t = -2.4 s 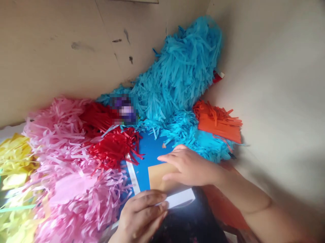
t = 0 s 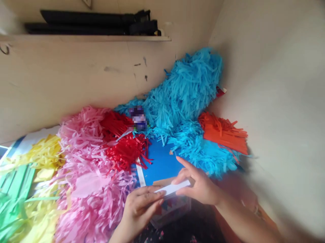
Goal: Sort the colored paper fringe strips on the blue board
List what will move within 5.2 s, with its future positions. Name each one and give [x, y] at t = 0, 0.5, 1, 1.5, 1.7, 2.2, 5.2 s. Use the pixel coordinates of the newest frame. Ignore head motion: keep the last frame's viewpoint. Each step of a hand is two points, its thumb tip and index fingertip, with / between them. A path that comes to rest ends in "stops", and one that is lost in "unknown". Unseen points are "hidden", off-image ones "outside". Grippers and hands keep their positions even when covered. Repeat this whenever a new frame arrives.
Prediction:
tan paper sheet: [164, 182] [163, 169] [162, 152] [169, 150] [171, 151] [169, 151] [161, 187]
white folded paper strip: [173, 188] [171, 176] [169, 161] [176, 160] [178, 160] [177, 160] hidden
right hand: [175, 194]/[176, 156] [290, 219]/[246, 146] [176, 178]/[177, 178] [177, 167]/[181, 173] [176, 166]/[182, 173] [178, 166]/[181, 163] [179, 173]/[176, 168]

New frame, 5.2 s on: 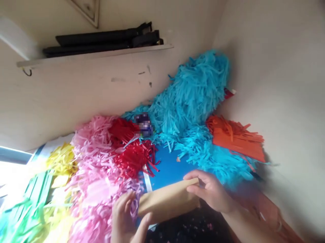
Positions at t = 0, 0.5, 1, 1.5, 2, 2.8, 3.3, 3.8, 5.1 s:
tan paper sheet: [169, 201] [179, 203] [177, 207] [186, 214] [175, 217] [177, 208] [178, 208] [173, 208] [181, 209]
right hand: [187, 186]/[184, 180] [185, 186]/[185, 184] [183, 188]/[190, 192] [188, 181]/[196, 191] [190, 187]/[195, 193] [179, 194]/[187, 199] [179, 194]/[186, 202] [180, 196]/[185, 202] [187, 189]/[187, 190]

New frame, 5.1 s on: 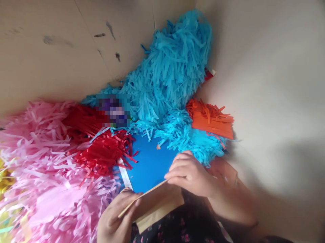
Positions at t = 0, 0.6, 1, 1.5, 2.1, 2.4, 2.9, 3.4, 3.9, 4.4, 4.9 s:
tan paper sheet: [158, 204] [156, 210] [156, 200] [155, 205] [157, 200] [154, 201] [156, 197] [158, 197] stops
left hand: [139, 199]/[144, 196] [148, 198]/[153, 202] [148, 199]/[152, 198] [142, 200]/[144, 200] unknown
right hand: [165, 182]/[165, 182] [162, 186]/[167, 191] [162, 184]/[164, 190] [169, 179]/[176, 183] [171, 175]/[173, 179] [170, 176]/[171, 176] [171, 170]/[173, 174] [173, 168]/[174, 174] [177, 169]/[170, 173] [176, 170]/[174, 172] [168, 177]/[170, 182]

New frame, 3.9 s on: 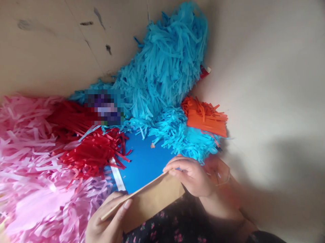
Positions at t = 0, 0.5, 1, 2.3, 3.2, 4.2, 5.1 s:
tan paper sheet: [151, 199] [151, 199] [150, 201] [151, 202] [156, 210] [149, 208] [153, 211]
left hand: [131, 200]/[131, 198] [132, 199]/[133, 198] [138, 202]/[140, 200] [141, 194]/[143, 199] [140, 194]/[143, 198] [146, 196]/[147, 197] [147, 195]/[149, 199]
right hand: [170, 169]/[163, 174] [169, 170]/[167, 173] [161, 177]/[163, 183] [153, 184]/[153, 180] [147, 189]/[148, 193] [146, 189]/[152, 193] [148, 190]/[152, 194]

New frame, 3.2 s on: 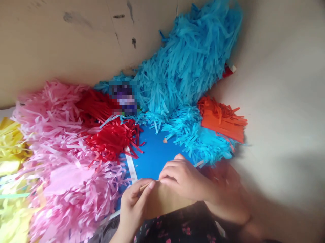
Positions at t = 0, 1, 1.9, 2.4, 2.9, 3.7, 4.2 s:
tan paper sheet: [168, 200] [161, 197] [166, 200] [164, 194] [167, 191] [171, 191] [179, 189]
left hand: [153, 182]/[155, 187] [159, 185]/[159, 187] [160, 185]/[161, 189] [158, 186]/[161, 189] [153, 177]/[150, 179] [140, 174]/[141, 166] [153, 176]/[156, 174]
right hand: [161, 179]/[161, 183] [160, 179]/[165, 184] [163, 180]/[167, 184] [164, 180]/[170, 183] [183, 167]/[187, 171] [189, 162]/[191, 167] [202, 160]/[199, 162]

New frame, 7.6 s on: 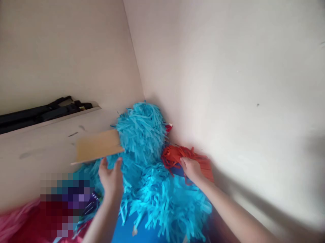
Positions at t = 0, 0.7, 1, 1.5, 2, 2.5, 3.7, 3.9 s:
tan paper sheet: [99, 146] [127, 174] [127, 174] [127, 174] [127, 174] [127, 174] [113, 218] [106, 225]
orange paper fringe stack: [189, 162] [213, 163] [183, 149] [188, 160] [186, 161] [186, 161] [195, 168] [197, 169]
left hand: [121, 155]/[110, 154] [186, 157]/[183, 154] [167, 143]/[164, 143] [192, 165]/[190, 168] [191, 170]/[190, 168] [182, 172]/[184, 174] [118, 188]/[120, 179] [120, 187]/[118, 185]
right hand: [181, 159]/[181, 163] [239, 162]/[235, 160] [198, 158]/[196, 159] [202, 159]/[202, 155] [198, 166]/[194, 168] [196, 174]/[194, 171] unknown

